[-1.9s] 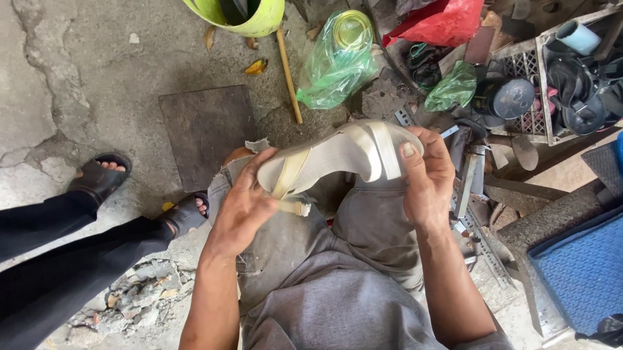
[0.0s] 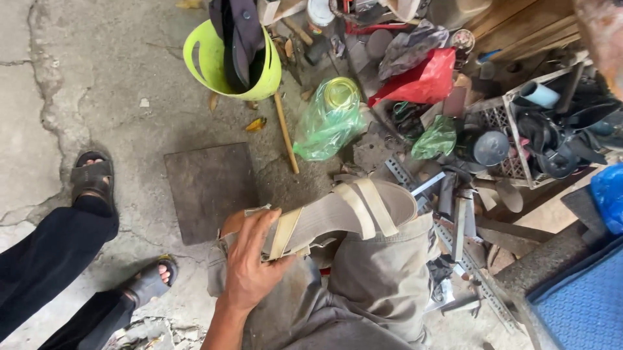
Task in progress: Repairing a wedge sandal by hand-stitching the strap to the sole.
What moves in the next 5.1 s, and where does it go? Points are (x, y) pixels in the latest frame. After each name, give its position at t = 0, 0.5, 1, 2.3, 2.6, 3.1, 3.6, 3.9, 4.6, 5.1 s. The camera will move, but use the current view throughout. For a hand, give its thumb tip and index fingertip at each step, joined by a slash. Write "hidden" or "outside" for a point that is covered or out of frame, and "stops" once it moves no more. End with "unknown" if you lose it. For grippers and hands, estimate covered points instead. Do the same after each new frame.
beige wedge sandal: (336, 214) (330, 210) (325, 215) (298, 204) (295, 196) (314, 177) (340, 210) (339, 232) (345, 223) (339, 218)
left hand: (298, 250)/(274, 213) (292, 248)/(270, 210) (284, 249)/(270, 220) (264, 248)/(237, 220) (264, 246)/(232, 213) (273, 223)/(254, 191) (289, 264)/(276, 232) (347, 290)/(341, 260) (355, 248)/(363, 261) (350, 246)/(357, 256)

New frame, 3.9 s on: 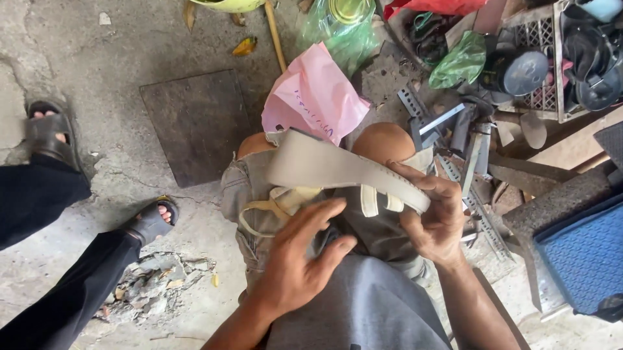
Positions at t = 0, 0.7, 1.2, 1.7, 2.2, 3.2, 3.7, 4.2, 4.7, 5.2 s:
beige wedge sandal: (343, 175) (351, 166) (343, 160) (359, 175) (350, 190) (364, 175) (365, 177) (365, 174) (366, 171) (352, 179)
lime green plastic basket with dark cap: (228, 4) (228, 4) (228, 4) (228, 4) (228, 4) (228, 4) (228, 4) outside outside outside
left hand: (351, 241)/(346, 209) (362, 194)/(369, 208) (355, 191)/(363, 201) (278, 193)/(268, 163) (288, 172)/(271, 141) (315, 198)/(304, 145) (204, 20)/(210, 31) (206, 21)/(211, 19) (176, 18)/(178, 21) (238, 192)/(226, 153)
right hand: (398, 204)/(416, 186) (388, 209)/(405, 181) (377, 208)/(387, 182) (373, 230)/(393, 185) (348, 246)/(372, 196) (381, 232)/(398, 188) (381, 227)/(409, 185) unknown

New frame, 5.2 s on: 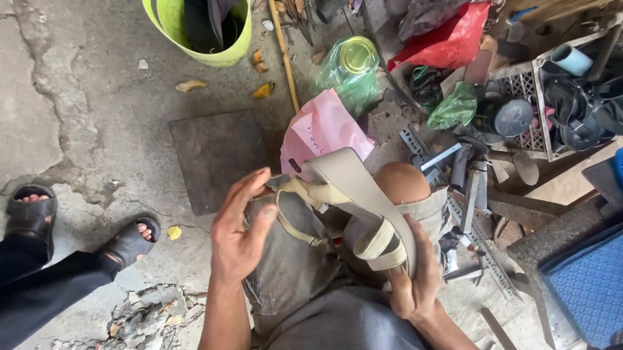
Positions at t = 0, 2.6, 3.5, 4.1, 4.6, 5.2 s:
beige wedge sandal: (368, 202) (306, 173) (311, 179) (317, 178) (312, 173) (307, 167)
open metal can of tools: hidden (310, 53) (316, 71) (315, 69) (318, 65) (318, 65)
wooden shoe brush: hidden (308, 67) (369, 34) (356, 23) stops
left hand: (270, 208)/(260, 173) (235, 182)/(252, 155) (246, 184)/(258, 155) (255, 183)/(264, 153) (250, 181)/(261, 152) (251, 177)/(265, 147)
right hand: (397, 264)/(413, 222) (334, 75)/(327, 76) (356, 57)/(375, 52) (332, 78)/(334, 83) (326, 76)/(329, 55) (326, 36)/(331, 32)

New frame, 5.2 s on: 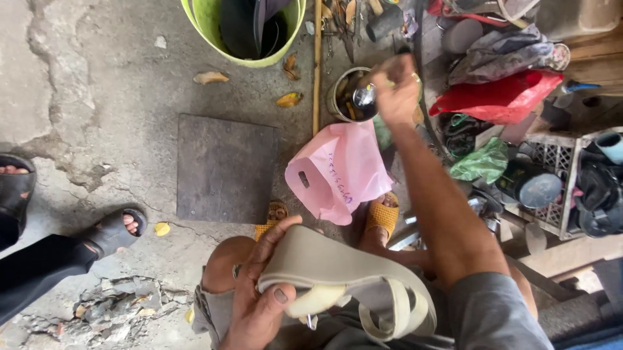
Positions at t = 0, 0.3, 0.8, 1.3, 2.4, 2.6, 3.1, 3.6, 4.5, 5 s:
beige wedge sandal: (346, 274) (364, 297) (360, 287) (357, 268) (356, 274) (358, 277) (367, 293) (399, 329) (367, 342) (394, 305)
wooden-handled stitching awl: (387, 70) (433, 81) hidden hidden (395, 92) (407, 99) (426, 136) (456, 304) (299, 330) outside
round black shoe sponge tin: (364, 98) (364, 98) (366, 101) (380, 72) (405, 87) (405, 87) (405, 87) (405, 87) (405, 87) hidden
left hand: (286, 292)/(296, 221) (300, 300)/(311, 228) (302, 302)/(307, 228) (301, 283)/(305, 218) (303, 287)/(311, 222) (305, 295)/(315, 224) (304, 304)/(314, 223) (359, 326)/(354, 265) (301, 333)/(322, 324) outside/(356, 348)
right hand: (375, 77)/(382, 74) (461, 67)/(464, 72) (361, 106)/(365, 92) (376, 82)/(387, 69) (399, 90)/(406, 104) (422, 92)/(428, 87) (453, 150)/(441, 138) outside/(457, 327) outside outside/(430, 328)

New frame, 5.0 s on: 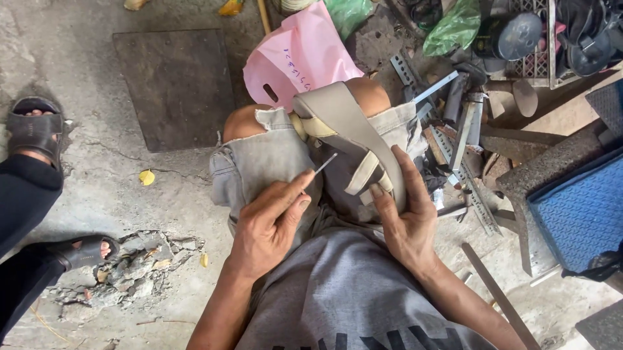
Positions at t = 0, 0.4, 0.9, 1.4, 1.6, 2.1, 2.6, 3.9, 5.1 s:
beige wedge sandal: (356, 141) (354, 147) (351, 150) (351, 151) (348, 155) (353, 151) (346, 144) (336, 144) (343, 162)
wooden-handled stitching awl: (308, 179) (324, 186) (332, 179) (334, 179) (332, 183) (333, 179) (338, 166) (337, 155) (325, 165)
left hand: (306, 198)/(313, 171) (319, 201)/(331, 181) (325, 190)/(339, 174) (323, 192)/(339, 175) (321, 200)/(336, 175) (324, 190)/(340, 171) (330, 177)/(342, 159) (339, 160)/(339, 153) (324, 168)/(330, 163)
right hand: (375, 188)/(397, 152) (371, 200)/(389, 166) (376, 197)/(389, 158) (375, 208)/(397, 163) (366, 206)/(386, 162) (363, 205)/(382, 159) (361, 202)/(378, 155) (354, 203)/(373, 147) (525, 29)/outside

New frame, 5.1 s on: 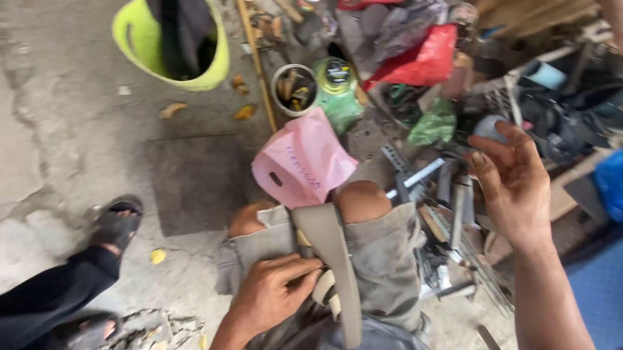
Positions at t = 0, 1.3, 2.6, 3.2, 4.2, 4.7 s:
wooden-handled stitching awl: (317, 266) (306, 258) (313, 264) (305, 262) (308, 276) (310, 277)
left hand: (316, 270)/(322, 265) (307, 265)/(311, 258) (317, 267)/(328, 260) (308, 267)/(313, 263) (307, 292)/(303, 269) (305, 290)/(305, 268)
right hand: (477, 158)/(495, 129) (442, 206)/(445, 190) (248, 71)/outside (318, 153)/(313, 132) (338, 311)/(358, 258) (347, 305)/(360, 255)

